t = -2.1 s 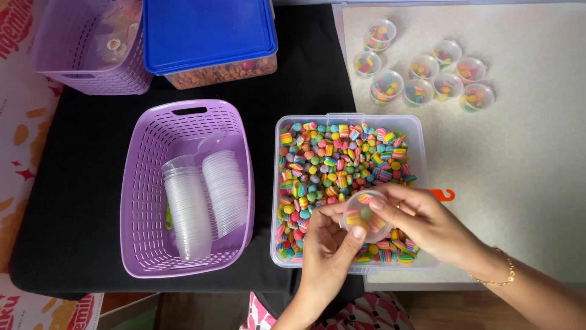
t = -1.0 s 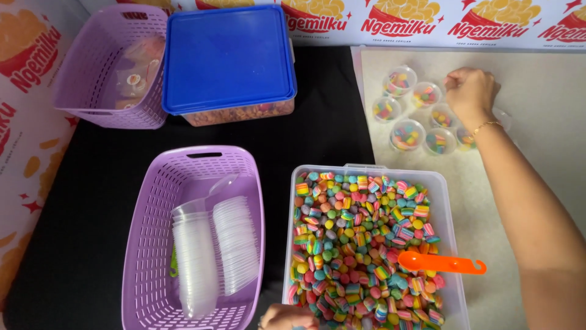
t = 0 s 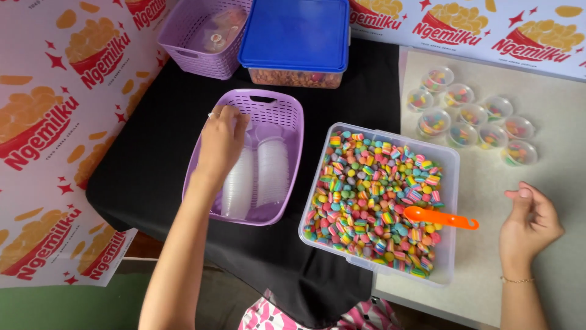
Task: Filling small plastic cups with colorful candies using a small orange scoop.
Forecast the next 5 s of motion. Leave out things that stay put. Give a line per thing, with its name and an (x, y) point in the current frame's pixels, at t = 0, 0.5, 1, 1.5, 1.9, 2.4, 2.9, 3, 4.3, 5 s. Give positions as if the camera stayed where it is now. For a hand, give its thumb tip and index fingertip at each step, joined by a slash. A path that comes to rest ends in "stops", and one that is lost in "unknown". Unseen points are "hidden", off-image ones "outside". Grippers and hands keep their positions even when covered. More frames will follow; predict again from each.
small clear lidded candy cup: hidden (301, 163) (293, 193) (286, 210) (289, 207) (303, 204) (314, 207) (306, 206) (296, 211) (300, 210)
small orange scoop: (440, 218) (417, 210) (422, 203) (402, 160) (376, 145) (377, 145) (337, 197) (337, 190) (352, 162) (350, 177)
left hand: (245, 117)/(238, 119) (288, 163)/(294, 173) (312, 196)/(294, 168) (310, 216)/(264, 187) (314, 214)/(272, 183) (326, 218)/(297, 182) (337, 220)/(312, 192) (328, 218)/(299, 188) (319, 219)/(288, 194) (321, 218)/(290, 191)
right hand: (528, 189)/(522, 186) (426, 215)/(426, 188) (437, 205)/(435, 193) (423, 157)/(417, 153) (389, 139)/(386, 147) (398, 140)/(388, 142) (366, 210)/(352, 197) (372, 204)/(362, 190) (373, 155)/(363, 158) (383, 188)/(375, 172)

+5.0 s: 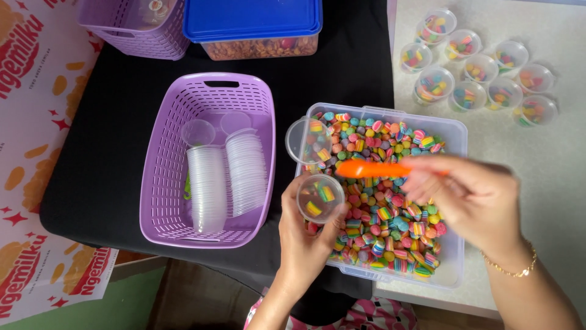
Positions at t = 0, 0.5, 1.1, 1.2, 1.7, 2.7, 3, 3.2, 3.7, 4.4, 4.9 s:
small clear lidded candy cup: (320, 199) (300, 199) (298, 197) (299, 197) (313, 198) (292, 199) (303, 198) (314, 196) (319, 193) (308, 165) (302, 165)
small orange scoop: (386, 170) (371, 146) (355, 147) (356, 145) (334, 180) (342, 141) (352, 141) (375, 152) (357, 180) (341, 144) (349, 141)
left hand: (343, 209)/(311, 177) (326, 206)/(284, 176) (324, 205)/(282, 176) (326, 205)/(283, 175) (339, 208)/(304, 175) (318, 204)/(278, 178) (329, 206)/(292, 176) (339, 208)/(307, 177) (341, 204)/(308, 173) (329, 172)/(288, 145) (324, 172)/(281, 145)
right hand: (417, 182)/(409, 162) (385, 145)/(378, 141) (366, 141)/(357, 146) (368, 137)/(362, 147) (365, 187)/(349, 172) (351, 136)/(345, 142) (370, 134)/(360, 137) (397, 145)/(387, 150) (395, 187)/(377, 174) (351, 143)/(344, 140) (359, 137)/(352, 139)

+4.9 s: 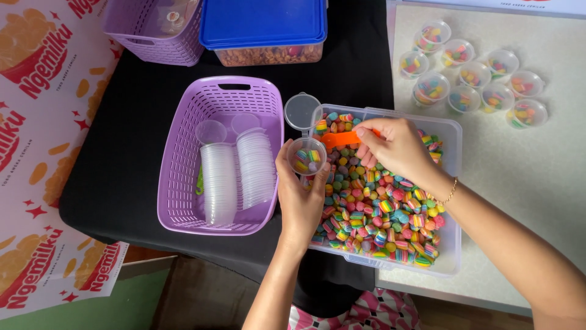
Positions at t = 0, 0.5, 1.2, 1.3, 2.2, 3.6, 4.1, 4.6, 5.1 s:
small clear lidded candy cup: (307, 157) (308, 158) (330, 165) (327, 165) (303, 160) (308, 161) (332, 169) (335, 170) (351, 178)
small orange scoop: (350, 138) (354, 139) (359, 156) (354, 158) (363, 141) (364, 133) (354, 160) (447, 174) (452, 188)
left hand: (327, 163)/(288, 139) (331, 165)/(290, 140) (356, 182)/(322, 153) (353, 180)/(318, 152) (331, 167)/(287, 142) (331, 168)/(291, 141) (353, 183)/(323, 153) (357, 186)/(327, 157) (369, 203)/(344, 163)
right hand: (360, 133)/(353, 136) (366, 130)/(360, 132) (380, 154)/(369, 147) (378, 162)/(367, 153) (372, 135)/(365, 137) (378, 123)/(374, 126) (375, 158)/(362, 147) (466, 168)/(455, 165) (498, 154)/(482, 148)

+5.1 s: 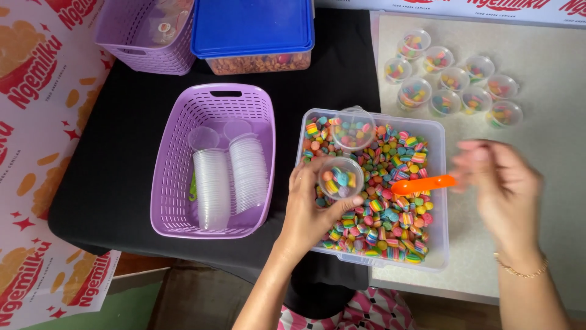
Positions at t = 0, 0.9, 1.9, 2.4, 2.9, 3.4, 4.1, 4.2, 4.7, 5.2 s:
small clear lidded candy cup: (341, 179) (350, 180) (364, 183) (361, 181) (364, 183) (359, 178) (365, 186) (363, 188) (364, 183) (378, 193)
left hand: (359, 202)/(334, 165) (355, 180)/(346, 172) (363, 181)/(353, 185) (360, 180)/(350, 181) (367, 181)/(355, 187) (352, 174)/(352, 175) (375, 187)/(367, 184) (376, 187)/(368, 185) (351, 180)/(358, 187) (378, 200)/(365, 199)
right hand: (477, 152)/(462, 147) (343, 182)/(337, 164) (362, 170)/(349, 166) (356, 178)/(345, 169) (369, 169)/(353, 180) (377, 164)/(356, 175) (370, 186)/(360, 174) (367, 189)/(358, 177) (381, 174)/(360, 175) (380, 169)/(363, 177)

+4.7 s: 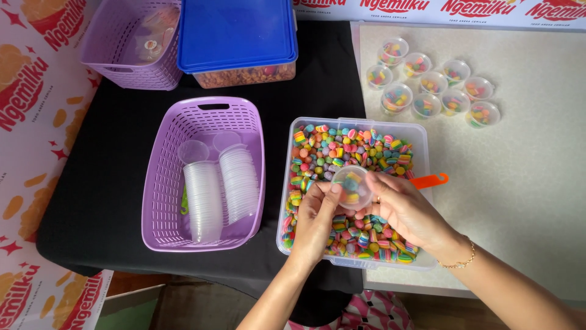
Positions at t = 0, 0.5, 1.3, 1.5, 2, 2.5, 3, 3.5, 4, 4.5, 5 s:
small clear lidded candy cup: (352, 187) (365, 195) (363, 191) (372, 198) (360, 201) (358, 193) (352, 200) (372, 226) (352, 219) (356, 222) (352, 218)
small orange scoop: (421, 182) (421, 182) (421, 182) (421, 182) (421, 182) (421, 182) (421, 182) (415, 184) (411, 184) (387, 218) (378, 220)
left hand: (338, 184)/(345, 191) (366, 202)/(354, 202) (356, 196)/(350, 194) (365, 201)/(361, 193) (341, 199)/(352, 186) (371, 216)/(351, 179) (349, 221)/(346, 173) (344, 197)/(388, 204) (322, 191)/(365, 198) (330, 192)/(370, 197) (326, 192)/(363, 194)
right hand: (367, 177)/(347, 180) (366, 172)/(351, 181) (377, 180)/(356, 183) (373, 177)/(354, 172) (366, 175)/(340, 180) (370, 171)/(339, 174) (380, 206)/(365, 198) (382, 171)/(375, 174) (421, 191)/(430, 178) (411, 228)/(397, 217) (400, 225)/(388, 218)

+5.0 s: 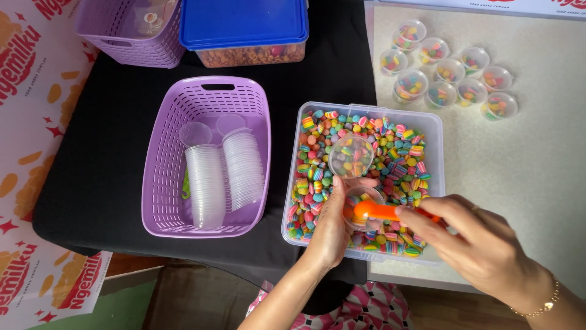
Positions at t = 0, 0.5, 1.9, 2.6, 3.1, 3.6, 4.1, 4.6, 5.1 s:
small clear lidded candy cup: (363, 209) (362, 206) (371, 200) (503, 95) (478, 113) (473, 130) (385, 177) (377, 176) (374, 170)
small orange scoop: (396, 213) (434, 185) stops
left hand: (338, 182)/(376, 184) (328, 179)/(375, 188) (373, 202)/(364, 190) (368, 225)/(365, 202) (363, 223)/(363, 205) (369, 208)/(375, 195) (393, 163)/(384, 161) (374, 160)/(367, 167) (373, 156)/(363, 164)
right hand: (418, 219)/(406, 211) (459, 190)/(455, 181) (381, 191)/(362, 188) (515, 93)/(508, 96) (483, 110)/(484, 114) (475, 97)/(466, 107) (375, 147)/(372, 157) (380, 164)/(372, 179) (376, 168)/(364, 162)

